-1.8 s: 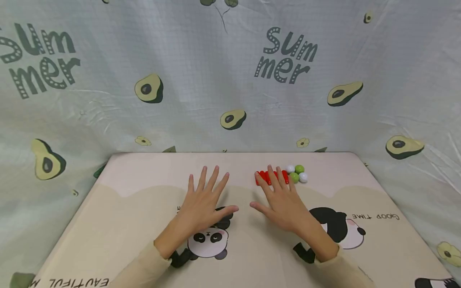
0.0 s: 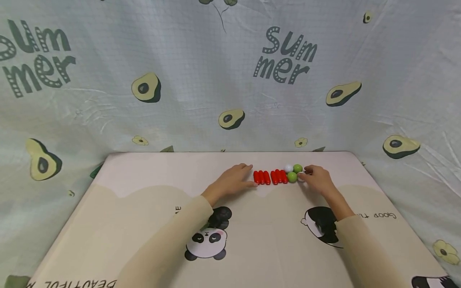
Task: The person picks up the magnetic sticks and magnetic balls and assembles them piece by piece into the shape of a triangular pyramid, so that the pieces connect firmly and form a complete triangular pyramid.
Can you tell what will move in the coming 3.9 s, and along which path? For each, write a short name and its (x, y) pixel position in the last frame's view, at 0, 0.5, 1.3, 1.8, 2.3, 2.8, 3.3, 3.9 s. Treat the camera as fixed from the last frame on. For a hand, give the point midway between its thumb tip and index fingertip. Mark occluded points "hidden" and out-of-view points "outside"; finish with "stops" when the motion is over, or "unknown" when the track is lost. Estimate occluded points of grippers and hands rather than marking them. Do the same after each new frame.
red magnetic stick: (256, 178) (257, 178) (250, 175) (242, 182) (236, 188) (232, 196) (232, 204) (232, 207)
white magnetic ball: (301, 176) (303, 176) (307, 176) (300, 177) (281, 184) (264, 194) (257, 198) (253, 201)
left hand: (251, 175) (254, 179) (248, 177) (240, 183) (236, 188) (231, 198) (230, 206) (230, 209)
right hand: (299, 171) (299, 174) (302, 174) (294, 176) (275, 183) (258, 192) (251, 197) (248, 201)

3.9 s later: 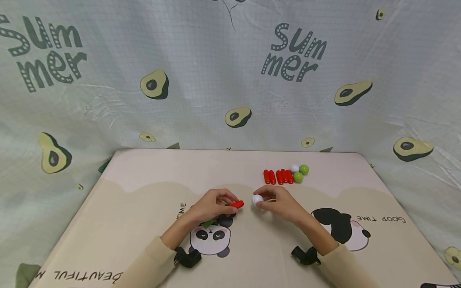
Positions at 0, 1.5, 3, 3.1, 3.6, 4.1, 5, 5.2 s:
red magnetic stick: (236, 205) (234, 208) (236, 212) stops
white magnetic ball: (257, 200) (251, 207) (249, 211) stops
right hand: (252, 200) (247, 207) (245, 211) stops

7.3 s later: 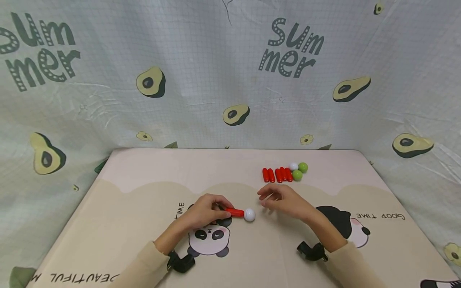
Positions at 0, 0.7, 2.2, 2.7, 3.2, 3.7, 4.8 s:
red magnetic stick: (265, 174) (265, 174) (265, 172) (265, 180) (260, 196) (257, 201) (259, 208)
right hand: (258, 199) (267, 172) (262, 172) (259, 183) (258, 194) (255, 199) (257, 208)

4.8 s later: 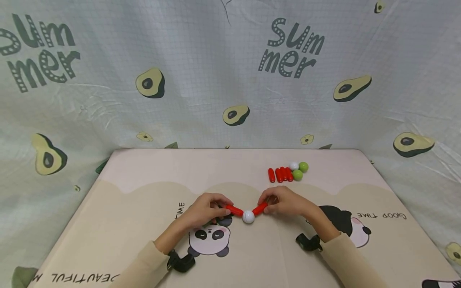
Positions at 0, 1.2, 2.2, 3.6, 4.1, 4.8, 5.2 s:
green magnetic ball: (297, 174) (297, 174) (297, 174) (299, 177) (301, 177) (286, 176) (273, 196)
right hand: (258, 209) (266, 200) (297, 170) (298, 175) (298, 174) (283, 175) (269, 196)

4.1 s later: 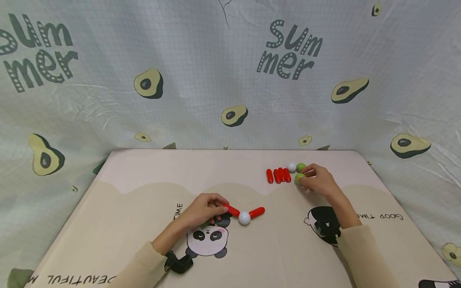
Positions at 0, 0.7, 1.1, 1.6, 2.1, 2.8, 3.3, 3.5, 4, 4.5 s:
white magnetic ball: (244, 218) (244, 218) (244, 218) (244, 218) (245, 218) (242, 220) (237, 218) (235, 216) (233, 217) (229, 217)
red magnetic stick: (257, 212) (257, 212) (257, 212) (257, 212) (257, 210) (255, 212) (250, 212) (249, 211) (247, 212) (244, 214)
green magnetic ball: (300, 178) (285, 177) (272, 198) (268, 202) (267, 203) (266, 204) (262, 205) (262, 206) (260, 206) (257, 211)
left hand: (225, 208) (226, 207) (226, 207) (226, 207) (224, 211) (225, 208) (223, 200) (223, 198) (227, 199) (230, 209)
right hand: (297, 175) (281, 176) (267, 197) (264, 203) (262, 203) (261, 203) (258, 205) (257, 204) (255, 205) (253, 210)

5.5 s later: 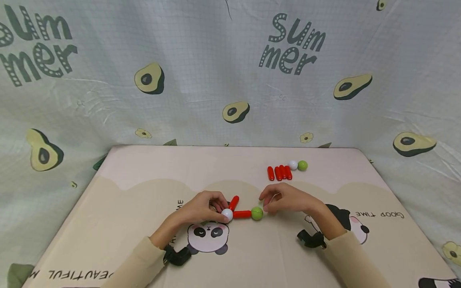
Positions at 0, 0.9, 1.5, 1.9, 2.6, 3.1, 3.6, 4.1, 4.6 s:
green magnetic ball: (303, 166) (303, 166) (303, 166) (301, 167) (303, 169) (304, 168) (272, 173) (247, 183) (241, 187)
right hand: (260, 205) (294, 163) (302, 159) (299, 164) (302, 166) (300, 165) (269, 172) (244, 180) (238, 185)

